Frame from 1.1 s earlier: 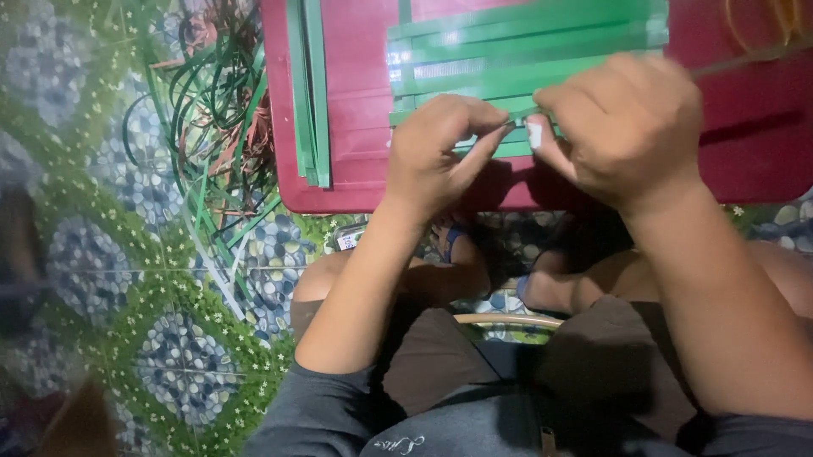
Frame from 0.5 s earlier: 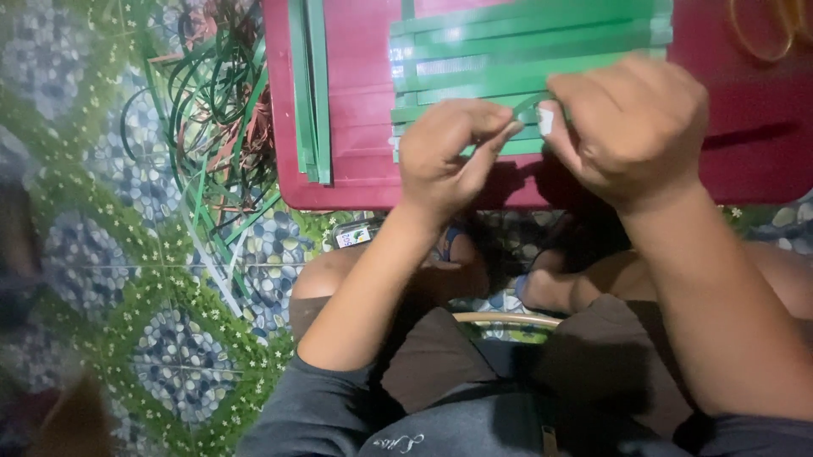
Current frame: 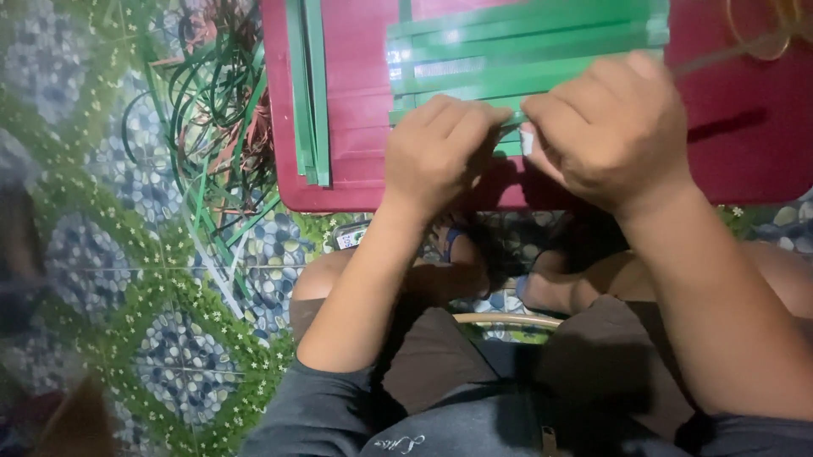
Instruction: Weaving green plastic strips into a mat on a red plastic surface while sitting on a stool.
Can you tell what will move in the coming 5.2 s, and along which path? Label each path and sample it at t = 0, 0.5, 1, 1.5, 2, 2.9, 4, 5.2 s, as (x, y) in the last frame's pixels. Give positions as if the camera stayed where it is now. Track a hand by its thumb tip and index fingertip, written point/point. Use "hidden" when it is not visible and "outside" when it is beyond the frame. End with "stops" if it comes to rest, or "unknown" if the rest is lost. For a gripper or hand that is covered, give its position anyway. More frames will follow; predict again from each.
dark green plastic strip: (648, 81) (622, 87) (598, 99) (566, 107) (548, 114) (516, 119) (511, 117) (511, 92)
left hand: (508, 129)/(501, 118) (483, 109)/(488, 105) (499, 124)/(483, 130) (494, 111)/(468, 139) (497, 107)/(477, 125) (503, 109)/(471, 139) (492, 107)/(471, 127) (464, 91)/(468, 87)
right hand: (523, 105)/(535, 106) (530, 97)/(538, 101) (524, 105)/(535, 110) (529, 100)/(538, 108) (536, 100)/(532, 104) (527, 99)/(539, 101) (539, 100)/(542, 102) (554, 86)/(559, 80)

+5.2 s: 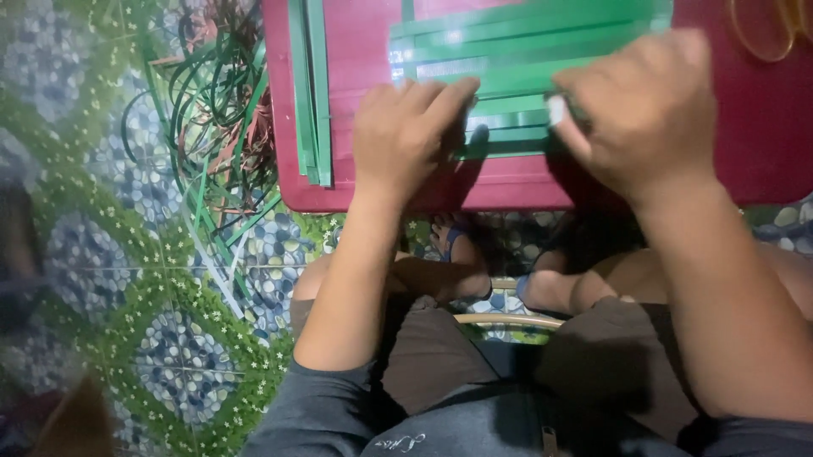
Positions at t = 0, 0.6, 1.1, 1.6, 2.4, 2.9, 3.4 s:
dark green plastic strip: (514, 93) (525, 54) (531, 54) (512, 14) outside outside outside
left hand: (467, 92)/(471, 88) (431, 72)/(433, 63) (403, 73)/(434, 68) (374, 28)/(357, 11) outside outside outside/(343, 4)
right hand: (557, 87)/(562, 81) (652, 37)/(646, 24) (652, 37)/(643, 33) outside unknown

